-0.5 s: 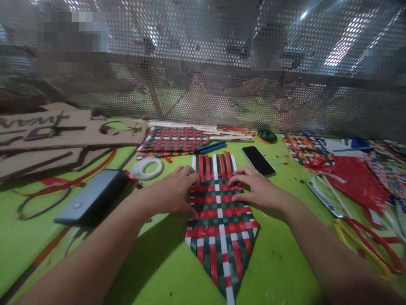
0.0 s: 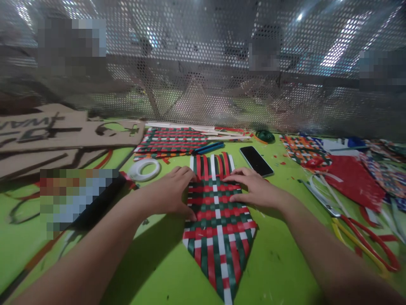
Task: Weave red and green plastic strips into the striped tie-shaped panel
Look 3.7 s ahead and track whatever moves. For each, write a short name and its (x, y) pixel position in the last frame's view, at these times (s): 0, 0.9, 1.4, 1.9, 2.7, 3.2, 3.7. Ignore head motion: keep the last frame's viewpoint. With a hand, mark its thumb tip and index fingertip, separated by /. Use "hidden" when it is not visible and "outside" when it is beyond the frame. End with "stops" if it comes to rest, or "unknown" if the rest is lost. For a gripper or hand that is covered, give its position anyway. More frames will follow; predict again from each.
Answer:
red plastic strip: (211, 183) (210, 183) (208, 186) (208, 186) (168, 176) (173, 178) (178, 181)
left hand: (195, 215)/(196, 182) (193, 178)/(189, 179) (182, 181)/(182, 183) (191, 180)/(182, 185) (203, 183)/(195, 181) (199, 187)/(203, 180) (225, 204)/(220, 185)
right hand: (230, 200)/(224, 182) (229, 196)/(226, 177) (229, 193)/(227, 178) (229, 188)/(229, 178) (238, 178)/(235, 181) (236, 180)/(236, 182) (239, 178)/(244, 181)

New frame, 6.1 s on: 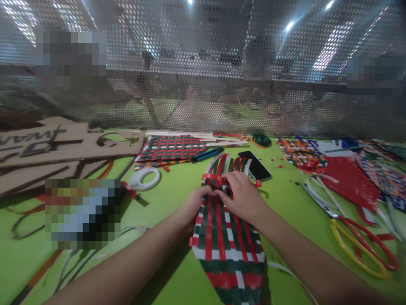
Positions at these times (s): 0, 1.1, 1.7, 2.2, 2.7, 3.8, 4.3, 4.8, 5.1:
red plastic strip: (213, 178) (200, 183) stops
left hand: (217, 194)/(219, 194) (223, 209)/(223, 192) stops
right hand: (219, 191)/(220, 181) (232, 190)/(220, 183) (245, 186)/(243, 188) (245, 184)/(249, 186) (249, 187)/(248, 189) (245, 187)/(246, 187) (245, 184)/(245, 188) (245, 187)/(241, 189) (242, 188)/(242, 192)

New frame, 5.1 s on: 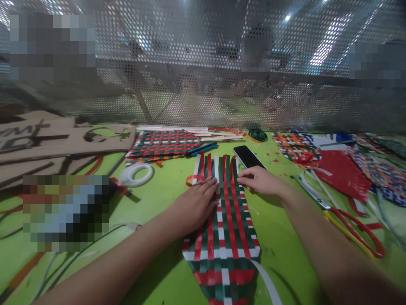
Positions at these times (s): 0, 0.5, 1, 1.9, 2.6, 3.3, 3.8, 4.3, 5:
left hand: (217, 202)/(220, 186) (218, 201)/(221, 185) (217, 202)/(220, 184) (217, 196)/(214, 174) (211, 192)/(216, 178) (211, 192)/(217, 180) (213, 191)/(218, 181) (212, 190)/(216, 178) (231, 217)/(234, 191)

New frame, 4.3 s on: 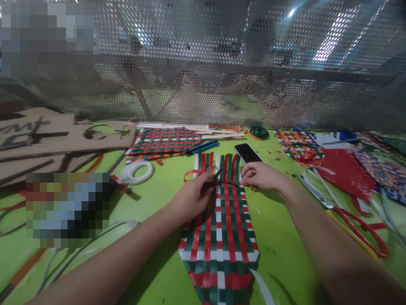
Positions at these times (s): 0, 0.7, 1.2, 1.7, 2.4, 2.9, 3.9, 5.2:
scissors with yellow and red handles: (344, 219) (344, 219) (344, 219) (344, 219) (344, 219) (339, 222) (314, 205) (249, 160)
left hand: (212, 189)/(217, 176) (231, 215)/(235, 190) unknown
right hand: (241, 184)/(243, 179) (241, 184)/(242, 185) (249, 188)/(240, 192) (241, 183)/(244, 181) (248, 185)/(248, 185) (313, 194)/(317, 196) (311, 181)/(320, 174) (257, 134)/(257, 139)

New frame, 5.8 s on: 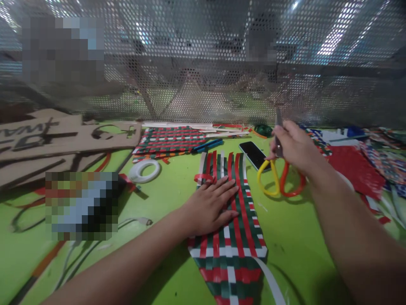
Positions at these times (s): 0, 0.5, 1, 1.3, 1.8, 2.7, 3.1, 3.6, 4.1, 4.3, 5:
red plastic strip: (202, 177) (202, 177) (211, 175) (207, 185) (194, 181) (198, 179) (200, 180) (198, 179) (200, 182) stops
scissors with yellow and red handles: (280, 165) (306, 185) (313, 188) stops
left hand: (238, 215)/(240, 189) (238, 215)/(241, 189) (213, 174)/(207, 178) (208, 181)/(207, 184) (198, 175)/(195, 178) (203, 181)/(203, 182) (199, 180)/(203, 180) (199, 180)/(201, 178) (204, 179)/(199, 180) (205, 179)/(200, 182) (203, 177)/(200, 179)
right hand: (273, 132)/(275, 138) (279, 159)/(281, 158) (228, 188)/(216, 183) stops

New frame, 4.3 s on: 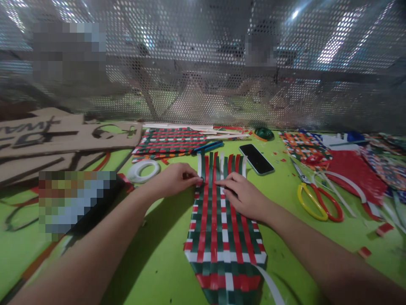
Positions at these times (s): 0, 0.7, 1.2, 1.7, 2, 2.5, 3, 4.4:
right hand: (226, 191)/(214, 183) (227, 191)/(214, 183) (226, 191)/(214, 183) (226, 191)/(214, 183) (226, 191)/(214, 183) (226, 191)/(214, 183) (229, 189)/(217, 178) (224, 183)/(223, 184)

